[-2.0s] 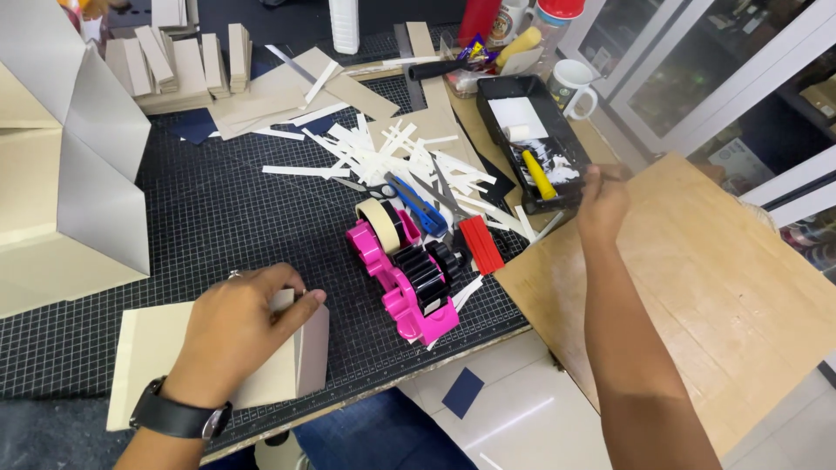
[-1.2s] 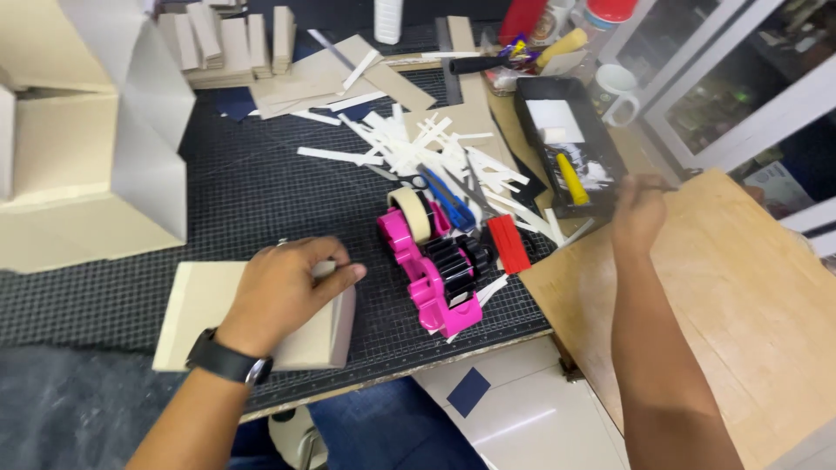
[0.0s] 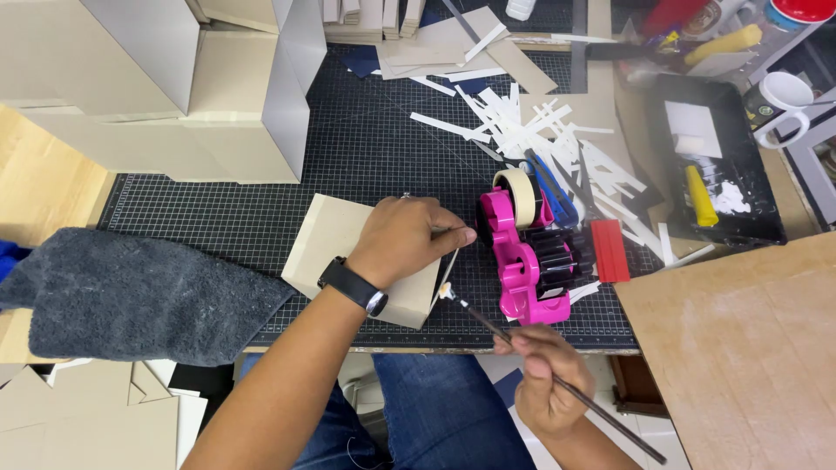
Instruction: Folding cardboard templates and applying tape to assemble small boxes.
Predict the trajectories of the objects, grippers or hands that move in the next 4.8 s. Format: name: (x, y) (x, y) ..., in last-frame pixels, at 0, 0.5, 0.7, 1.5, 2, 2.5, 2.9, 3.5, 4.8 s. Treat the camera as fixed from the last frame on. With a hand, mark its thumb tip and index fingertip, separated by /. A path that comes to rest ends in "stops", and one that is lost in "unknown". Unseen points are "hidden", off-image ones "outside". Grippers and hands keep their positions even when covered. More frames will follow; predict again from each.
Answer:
small beige cardboard box: (368, 260) (369, 260) (369, 260) (371, 262) (370, 261) (370, 260) (368, 263) (361, 273) (381, 272)
thin dark glue brush: (551, 373) (572, 322) (566, 323) (592, 277) (577, 294) (563, 341) (768, 260) (781, 228) (714, 239)
left hand: (472, 233)/(458, 243) (474, 212)/(467, 246) (468, 201)/(467, 249) (474, 192)/(460, 250) (473, 192)/(458, 244) (470, 199)/(470, 250) (471, 210)/(472, 255) (479, 247)/(474, 280) (475, 290)/(505, 261)
right hand: (534, 360)/(522, 347) (558, 310)/(544, 300) (550, 307)/(531, 301) (586, 262)/(558, 256) (578, 286)/(545, 279) (554, 340)/(526, 332) (764, 234)/(746, 237) (782, 234)/(777, 204) (428, 381)/(410, 359)

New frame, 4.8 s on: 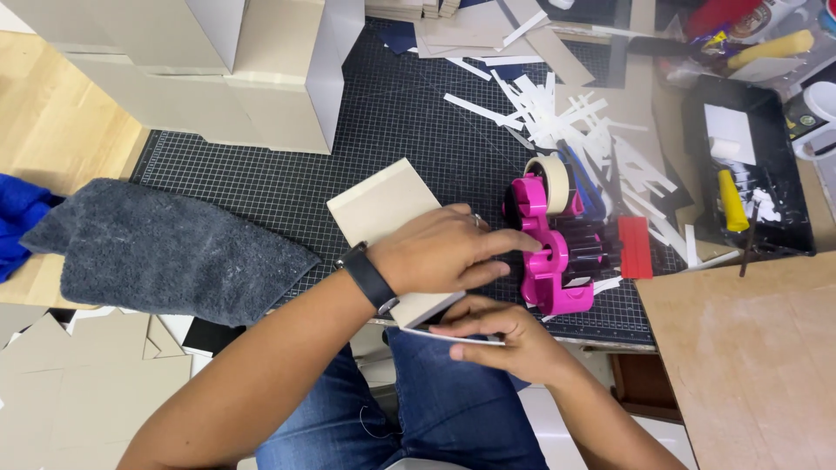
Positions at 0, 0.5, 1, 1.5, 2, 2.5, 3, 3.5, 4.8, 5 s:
small beige cardboard box: (402, 248) (405, 233) (423, 235) (427, 233) (425, 233) (425, 233) (422, 233) (422, 228) (406, 205) (407, 204)
left hand: (503, 269)/(536, 242) (511, 246)/(541, 223) (504, 222)/(531, 167) (343, 217)/(366, 184) (242, 263)/(248, 235) (244, 235)/(242, 216) (485, 225)/(476, 215) (461, 202)/(478, 183) (412, 275)/(417, 246) (413, 274)/(421, 245)
right hand: (450, 353)/(433, 331) (497, 339)/(505, 328) (495, 284)/(532, 266) (340, 392)/(338, 363) (264, 325)/(273, 264) (396, 402)/(404, 397) (477, 306)/(493, 269) (463, 279)/(480, 257) (454, 253)/(457, 233) (456, 253)/(457, 235)

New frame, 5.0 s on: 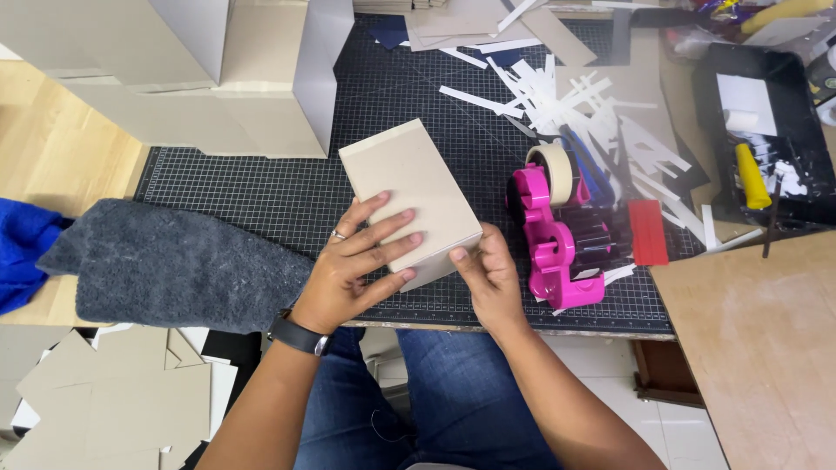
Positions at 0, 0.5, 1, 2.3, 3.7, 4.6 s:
left hand: (419, 272)/(424, 242) (421, 269)/(426, 241) (425, 269)/(430, 241) (424, 265)/(428, 238) (409, 260)/(422, 244) (405, 257)/(425, 244)
right hand: (463, 247)/(463, 229) (462, 248)/(464, 230) (463, 248)/(485, 227) (466, 246)/(487, 230) (464, 248)/(499, 220) (602, 195)/(596, 202)

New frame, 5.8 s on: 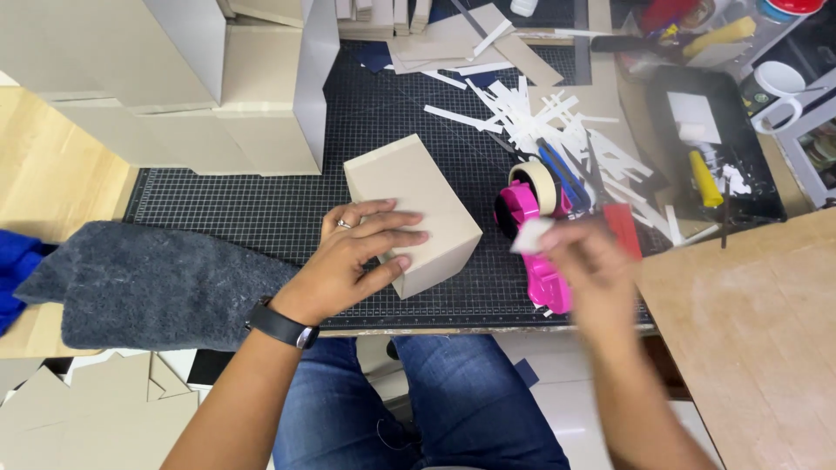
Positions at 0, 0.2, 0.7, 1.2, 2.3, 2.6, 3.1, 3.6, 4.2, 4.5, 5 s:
piece of masking tape: (530, 236) (440, 266) (418, 262) (419, 262) (418, 265) (419, 265) (422, 263) hidden hidden hidden (418, 260)
left hand: (407, 263)/(427, 242) (400, 255)/(426, 241) (405, 249)/(425, 241) (410, 254)/(425, 242) (412, 262)/(421, 245) (416, 263)/(417, 248) (413, 261)/(422, 250) (428, 261)/(423, 243) (434, 277)/(423, 241) (441, 268)/(424, 242) (405, 190)/(394, 152)
right hand: (548, 246)/(546, 239) (461, 295)/(451, 276) (437, 291)/(423, 273) (437, 293)/(423, 274) (437, 291)/(424, 279) (426, 281)/(420, 277) (423, 271)/(422, 281) (429, 275)/(435, 280) (616, 261)/(630, 254) (627, 211)/(601, 212) (603, 207)/(586, 209)

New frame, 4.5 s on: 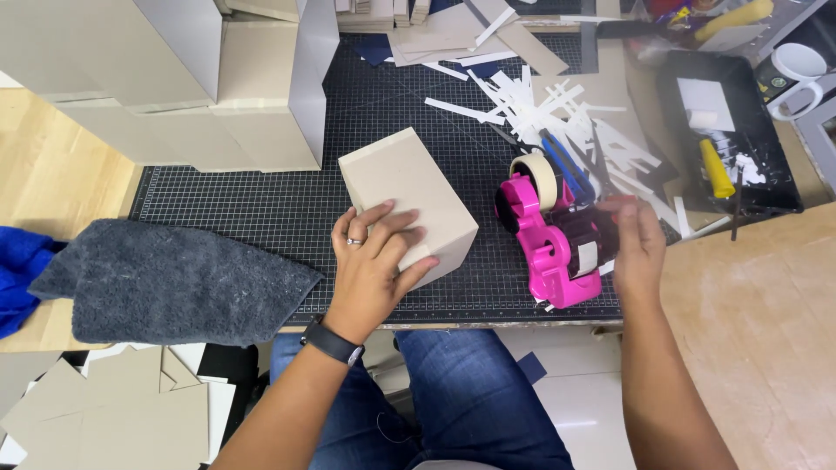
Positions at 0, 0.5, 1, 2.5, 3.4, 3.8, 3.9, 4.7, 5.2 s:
small beige cardboard box: (408, 206) (412, 209) (413, 222) (403, 218) stops
piece of masking tape: hidden (413, 256) (436, 269) hidden hidden hidden hidden hidden hidden
piece of masking tape: (588, 257) (588, 257) (588, 257) (471, 234) (472, 233) (473, 235) (471, 234) (474, 229) (478, 229)
left hand: (438, 263)/(420, 237) (400, 185)/(389, 146) (400, 205)/(382, 182) (459, 225)/(460, 217) (467, 225)/(459, 219) (471, 220)/(459, 217) (463, 228)/(458, 222) (480, 229)/(463, 220) (478, 236)/(469, 219)
right hand: (630, 204)/(604, 205) (607, 200)/(590, 202) (586, 188)/(588, 197) (488, 245)/(481, 237) (485, 246)/(478, 239) (486, 245)/(479, 239) (486, 246)/(479, 240) (506, 240)/(477, 241) (569, 282)/(568, 263)

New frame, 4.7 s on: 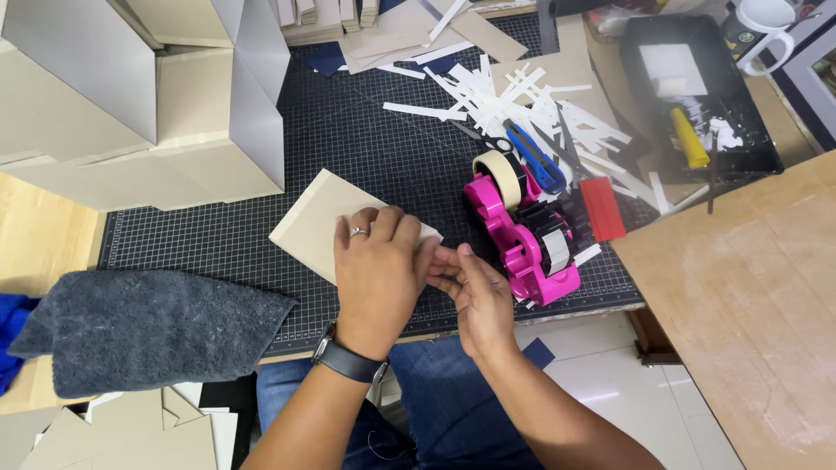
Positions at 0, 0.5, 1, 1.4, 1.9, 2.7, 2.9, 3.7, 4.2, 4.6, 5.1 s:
red plastic scraper: (602, 209) (602, 209) (602, 209) (602, 209) (602, 209) (602, 209) (602, 209) (595, 208) (624, 175) (409, 245) (428, 218)
piece of masking tape: (556, 249) (556, 249) (561, 260) (519, 260) (401, 276) (404, 276) (404, 277) (400, 278) (396, 278) (365, 292) (359, 293)
left hand: (435, 240)/(416, 233) (434, 247)/(421, 232) (447, 276)/(421, 235) (392, 254)/(403, 244) (391, 262)/(401, 243) (412, 251)/(403, 238) (413, 254)/(405, 242) (419, 273)/(405, 243) (416, 299)/(398, 242) (412, 300)/(362, 230) (408, 305)/(347, 227)
right hand: (464, 247)/(437, 250) (531, 285)/(529, 264) (557, 248)/(566, 241) (541, 257)/(536, 255) (440, 286)/(435, 277) (436, 283)/(429, 269) (430, 277)/(425, 272) (605, 193)/(627, 193) (621, 187)/(638, 177) (416, 266)/(408, 231) (437, 240)/(432, 212)

